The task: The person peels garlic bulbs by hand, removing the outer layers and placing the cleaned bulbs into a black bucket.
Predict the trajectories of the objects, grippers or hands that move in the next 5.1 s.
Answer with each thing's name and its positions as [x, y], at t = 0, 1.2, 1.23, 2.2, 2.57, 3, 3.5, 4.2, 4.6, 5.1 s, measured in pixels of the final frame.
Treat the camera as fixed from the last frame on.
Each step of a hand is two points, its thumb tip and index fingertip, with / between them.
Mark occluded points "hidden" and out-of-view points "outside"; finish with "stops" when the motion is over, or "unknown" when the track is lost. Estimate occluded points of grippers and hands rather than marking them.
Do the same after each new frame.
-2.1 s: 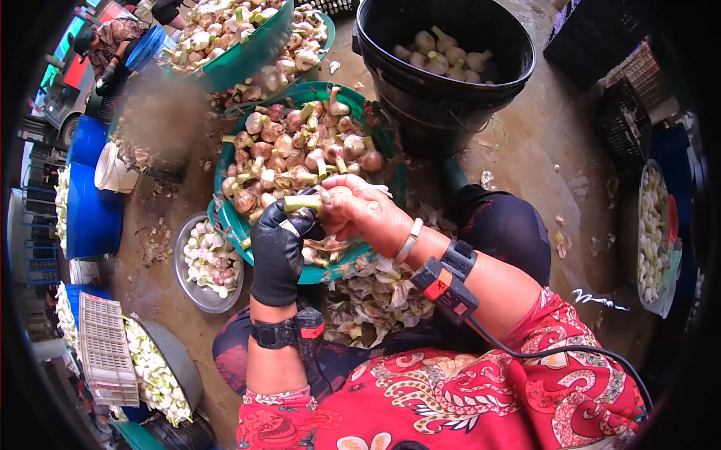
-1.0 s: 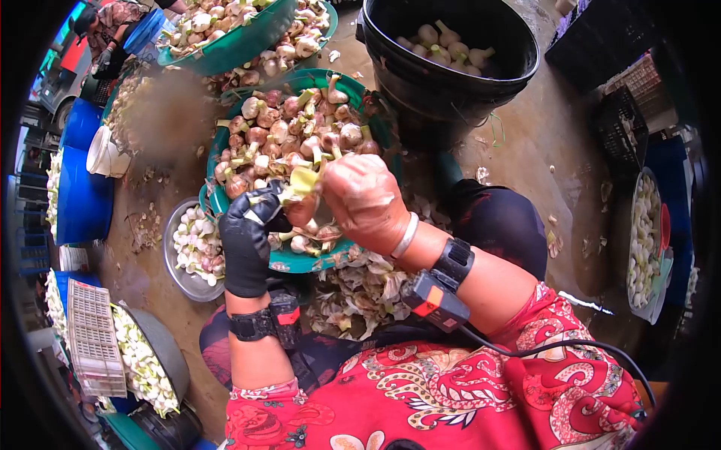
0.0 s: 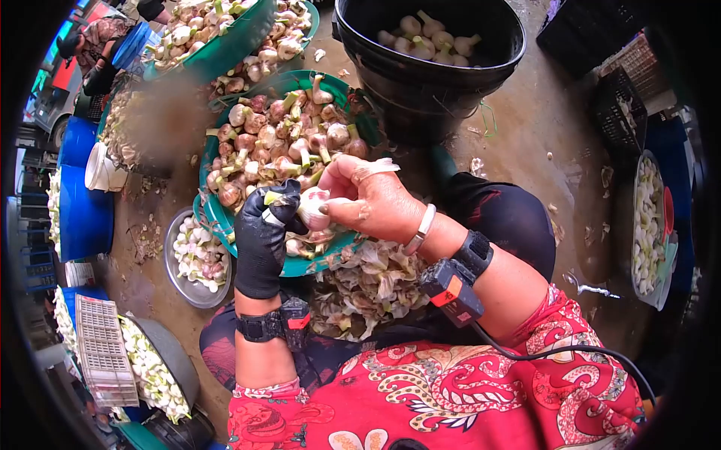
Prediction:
large pinkish garlic bulb: hidden [350, 188] [350, 188] [295, 199] [303, 195] [293, 203] [295, 208] [286, 214] [270, 195] [279, 196]
left hand: [291, 200]/[295, 189] [334, 194]/[333, 192] [334, 195]/[334, 194] [260, 212]/[272, 208] [272, 214]/[281, 202] [271, 217]/[273, 197] [272, 225]/[277, 206] [222, 212]/[238, 196] [299, 222]/[267, 167] [296, 211]/[277, 175]
right hand: [328, 205]/[332, 202] [363, 174]/[372, 154] [363, 171]/[371, 152] [288, 212]/[284, 167] [298, 188]/[286, 181] [290, 187]/[273, 174] [288, 210]/[284, 182] [311, 196]/[317, 190] [301, 193]/[305, 185] [306, 201]/[299, 190]

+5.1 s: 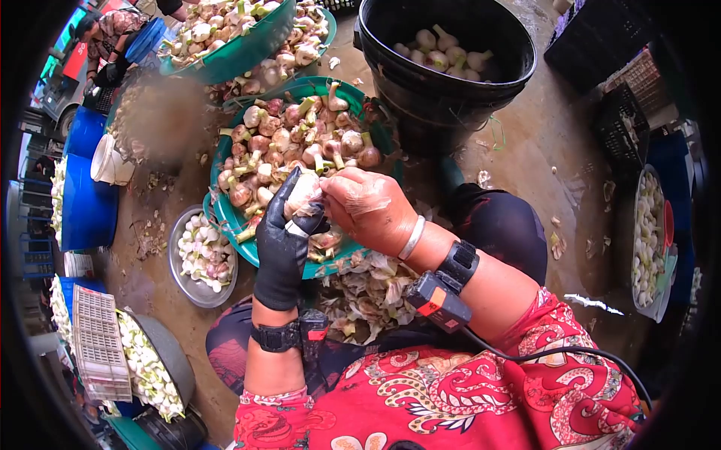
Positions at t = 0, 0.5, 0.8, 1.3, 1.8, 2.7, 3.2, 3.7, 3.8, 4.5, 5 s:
large pinkish garlic bulb: [304, 195] [297, 190] [307, 201] [319, 220] [312, 208] [313, 195] [324, 201] [323, 183] [328, 181] [320, 184] [343, 196]
left hand: [319, 210]/[301, 174] [301, 203]/[301, 173] [305, 205]/[314, 187] [301, 236]/[318, 202] [330, 229]/[317, 186] [303, 213]/[305, 181] [318, 226]/[310, 184] [325, 212]/[332, 182] [343, 212]/[342, 181] [288, 216]/[306, 200] [312, 216]/[326, 209]
right hand: [330, 201]/[325, 190] [331, 182]/[334, 179] [324, 206]/[332, 204] [382, 130]/[372, 144] [328, 221]/[343, 217] [353, 169]/[357, 174] [365, 156]/[367, 160] [350, 188]/[355, 179] [347, 186]/[354, 177] [415, 130]/[416, 137] [419, 135]/[417, 138]

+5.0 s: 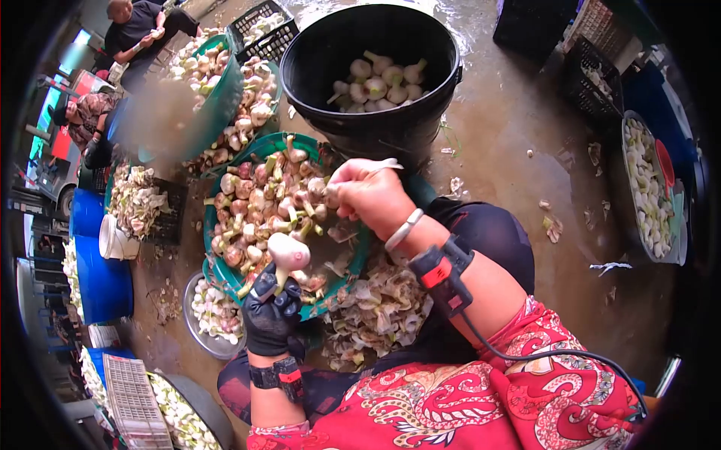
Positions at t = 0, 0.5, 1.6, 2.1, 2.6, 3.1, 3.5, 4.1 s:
large pinkish garlic bulb: [288, 252] [370, 109] hidden hidden hidden hidden hidden hidden
pale garlic bulb with short stem: hidden hidden [255, 249] [244, 255] [245, 257] [248, 257] [261, 278] [266, 280]
left hand: [267, 273]/[278, 265] [309, 267]/[305, 255] [248, 282]/[247, 266] [234, 267]/[237, 249] [233, 262]/[238, 246] [240, 270]/[243, 254] [253, 285]/[258, 275] [209, 276]/[216, 267]
right hand: [329, 187]/[330, 190] [320, 223]/[319, 222] [264, 240]/[263, 227] [249, 274]/[246, 237] [243, 269]/[244, 242] [248, 263]/[248, 245] [267, 258]/[268, 267] [273, 278]/[245, 264]

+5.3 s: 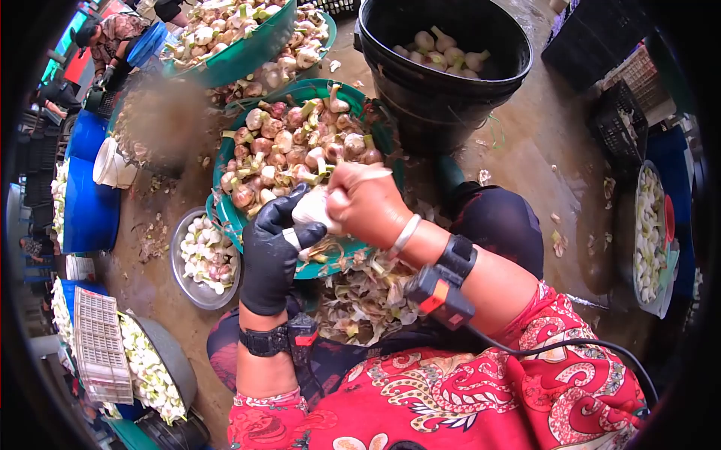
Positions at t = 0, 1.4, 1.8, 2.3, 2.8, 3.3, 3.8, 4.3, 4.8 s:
pale garlic bulb with short stem: [317, 210] [299, 190] [468, 34] [455, 63] hidden hidden hidden hidden hidden
garlic bulb with thick green stem: hidden hidden hidden [338, 189] [324, 183] [315, 188] [312, 183] [329, 187] [332, 184]
left hand: [317, 228]/[306, 191] [287, 206]/[300, 193] [322, 173]/[321, 168] [334, 185]/[328, 181] [306, 215]/[306, 206] [278, 196]/[285, 186] [278, 205]/[288, 188] [315, 216]/[320, 192] [304, 218]/[311, 206]
right hand: [332, 189]/[334, 188] [355, 176]/[355, 183] [386, 240]/[384, 231] [375, 217]/[376, 197] [315, 212]/[310, 164] [306, 198]/[295, 165] [304, 213]/[295, 155] [329, 171]/[317, 178] [336, 158]/[318, 184]

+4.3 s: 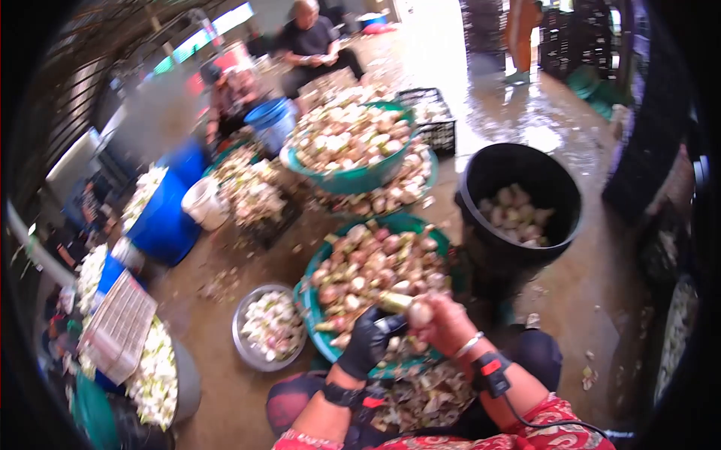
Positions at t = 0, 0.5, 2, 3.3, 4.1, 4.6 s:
garlic bulb with thick green stem: [420, 314] [422, 311] [428, 313] [523, 233] stops
left hand: [405, 330]/[414, 316] [397, 330]/[405, 323] [406, 329]/[408, 309] [422, 342]/[423, 334] [401, 316]/[413, 310] [399, 315]/[408, 315]
right hand: [424, 304]/[413, 305] [434, 298]/[414, 310] [422, 320]/[426, 304] [458, 319]/[461, 307] [414, 335]/[417, 309] [422, 319]/[417, 308]

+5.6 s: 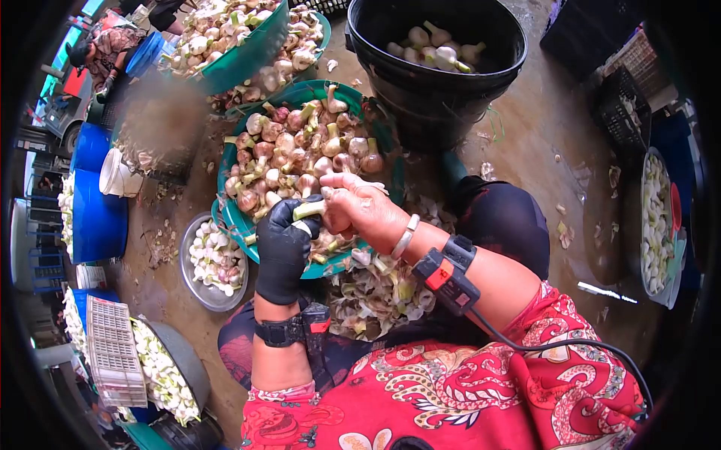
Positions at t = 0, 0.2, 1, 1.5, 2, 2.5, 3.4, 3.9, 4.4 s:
garlic bulb with slender stem: [337, 209] [338, 224] [334, 215] [332, 199] [296, 203] hidden hidden hidden hidden
small brownish garlic bulb: hidden hidden hidden hidden hidden hidden [351, 227] [339, 193] [312, 208]
left hand: [315, 218]/[317, 202] [311, 224]/[314, 210] [306, 221]/[311, 207] [318, 223]/[309, 193] [263, 206]/[280, 199] [344, 191]/[344, 185] [350, 239]/[343, 216] [320, 212]/[321, 194] [282, 213]/[290, 195]
right hand: [331, 196]/[321, 184] [331, 202]/[323, 213] [335, 198]/[329, 226] [326, 199]/[321, 188] [372, 210]/[359, 208] [388, 153]/[384, 145] [380, 153]/[379, 149] [334, 205]/[330, 176] [312, 231]/[303, 193]

